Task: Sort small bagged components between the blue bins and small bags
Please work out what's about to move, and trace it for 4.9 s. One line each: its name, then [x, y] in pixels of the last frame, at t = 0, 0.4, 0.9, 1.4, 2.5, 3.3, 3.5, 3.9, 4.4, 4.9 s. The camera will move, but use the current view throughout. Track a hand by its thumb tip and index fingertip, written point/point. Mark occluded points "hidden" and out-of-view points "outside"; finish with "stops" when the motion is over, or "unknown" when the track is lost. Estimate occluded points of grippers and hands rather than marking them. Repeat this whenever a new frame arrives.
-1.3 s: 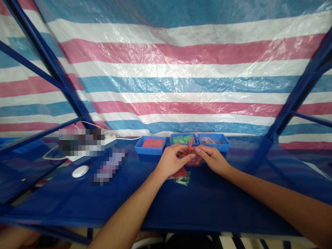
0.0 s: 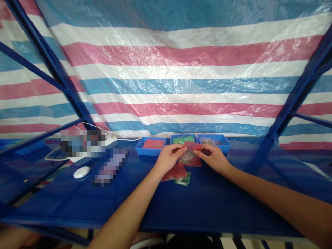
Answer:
red zip bag of small parts: [190, 151] [191, 152] [193, 152] [190, 149] [187, 149] [188, 148] [189, 147] [186, 144] [185, 141] [174, 136]
left hand: [187, 149]/[189, 150] [188, 151]/[188, 152] [197, 161]/[196, 155] [187, 148]/[187, 154] [187, 147]/[188, 145] [186, 147]/[180, 136] [190, 152]/[182, 140] [185, 146]/[178, 137] [183, 146]/[175, 133] [171, 139]/[164, 128]
right hand: [196, 152]/[194, 152] [195, 153]/[194, 152] [195, 154]/[194, 152] [198, 149]/[199, 141] [198, 151]/[194, 149] [197, 152]/[192, 148] [197, 151]/[193, 144] [195, 156]/[192, 147] [194, 155]/[190, 146] [195, 156]/[190, 149]

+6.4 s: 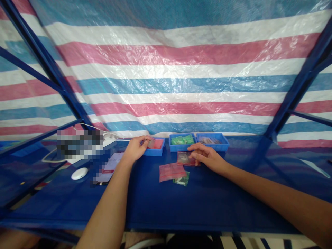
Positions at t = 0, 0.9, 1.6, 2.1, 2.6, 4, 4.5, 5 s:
red zip bag of small parts: [188, 158] [187, 159] [186, 161] [191, 157] [195, 151] [189, 151] [192, 148] [188, 150]
left hand: [148, 142]/[153, 140] [175, 148]/[178, 149] [190, 169]/[191, 161] [186, 158]/[191, 157] [189, 157]/[191, 154] [186, 152]/[187, 152] [183, 150]/[181, 140] [185, 149]/[188, 153]
right hand: [193, 156]/[189, 151] [192, 167]/[186, 162] [195, 164]/[189, 163] [193, 160]/[190, 152] [197, 152]/[196, 142] [195, 150]/[195, 148] [196, 148]/[199, 148] [195, 152]/[193, 149]

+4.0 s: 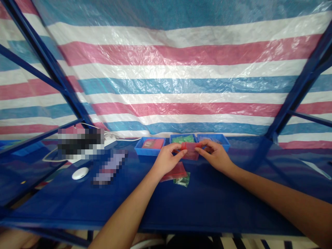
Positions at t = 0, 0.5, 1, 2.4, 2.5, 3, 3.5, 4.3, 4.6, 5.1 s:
left hand: [187, 152]/[188, 152] [184, 150]/[182, 140] [186, 150]/[189, 153] [192, 156]/[193, 153] [194, 160]/[195, 150] [187, 151]/[186, 157] [187, 150]/[188, 157] [187, 150]/[188, 153] [184, 148]/[183, 145] [196, 163]/[192, 157]
right hand: [196, 150]/[196, 148] [197, 148]/[200, 148] [196, 152]/[194, 149] [198, 148]/[200, 149] [198, 150]/[199, 149] [199, 146]/[198, 148] [197, 148]/[197, 143] [197, 150]/[197, 150] [199, 147]/[199, 148] [196, 154]/[193, 155]

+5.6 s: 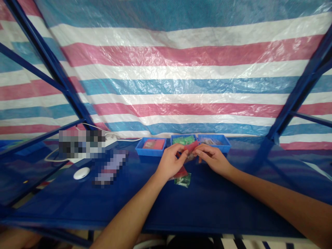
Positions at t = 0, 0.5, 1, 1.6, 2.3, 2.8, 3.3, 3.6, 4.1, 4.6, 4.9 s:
red zip bag of small parts: [191, 150] [193, 152] [192, 153] [191, 153] [195, 150] [190, 151] [165, 138] [156, 137] [157, 142] stops
left hand: [188, 152]/[188, 154] [188, 150]/[187, 153] [188, 151]/[187, 149] [187, 151]/[187, 150] [196, 160]/[195, 153] [188, 150]/[189, 152] [161, 136]/[158, 127] [153, 136]/[150, 132] [154, 142]/[151, 143] [152, 145]/[153, 141] [162, 146]/[164, 142]
right hand: [198, 153]/[195, 155] [197, 152]/[196, 146] [196, 153]/[197, 153] [197, 152]/[197, 151] [198, 151]/[199, 152] [198, 149]/[195, 152] stops

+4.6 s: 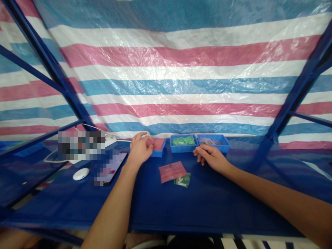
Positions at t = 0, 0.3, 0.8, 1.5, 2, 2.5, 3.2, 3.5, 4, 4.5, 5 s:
small green bag of parts: [183, 181] [183, 181] [183, 181] [183, 181] [182, 180] [183, 179] [190, 175] [190, 178] [191, 172] [194, 158] [193, 160]
left hand: [151, 145]/[153, 141] [162, 146]/[163, 143] [166, 153]/[165, 142] [164, 153]/[166, 143] [165, 152]/[166, 142] [166, 151]/[166, 142] [167, 145]/[163, 137] [182, 151]/[185, 147] [191, 162]/[193, 162] [196, 164]/[195, 156] [193, 158]/[192, 156]
right hand: [198, 149]/[195, 154] [197, 149]/[194, 154] [194, 159]/[191, 160] [193, 185]/[182, 168] [194, 192]/[181, 181] [194, 189]/[189, 183] [194, 185]/[189, 175] [197, 192]/[192, 178] [197, 175]/[192, 176] [195, 155]/[195, 155] [194, 162]/[193, 156]

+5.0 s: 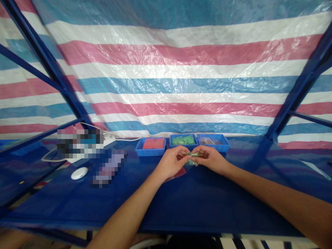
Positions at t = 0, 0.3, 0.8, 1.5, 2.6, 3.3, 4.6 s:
small green bag of parts: [193, 159] [193, 158] [194, 151] [190, 153] [191, 153] [193, 151] [193, 150]
left hand: [192, 157]/[192, 155] [194, 160]/[193, 151] [197, 162]/[195, 154] [190, 156]/[190, 144] [192, 155]/[190, 148] [195, 159]/[193, 149] [194, 159]/[195, 152]
right hand: [194, 162]/[193, 156] [193, 162]/[194, 156] [195, 154]/[195, 150] [195, 155]/[195, 154] [194, 156]/[193, 153] [194, 156]/[193, 151] [195, 153]/[197, 151]

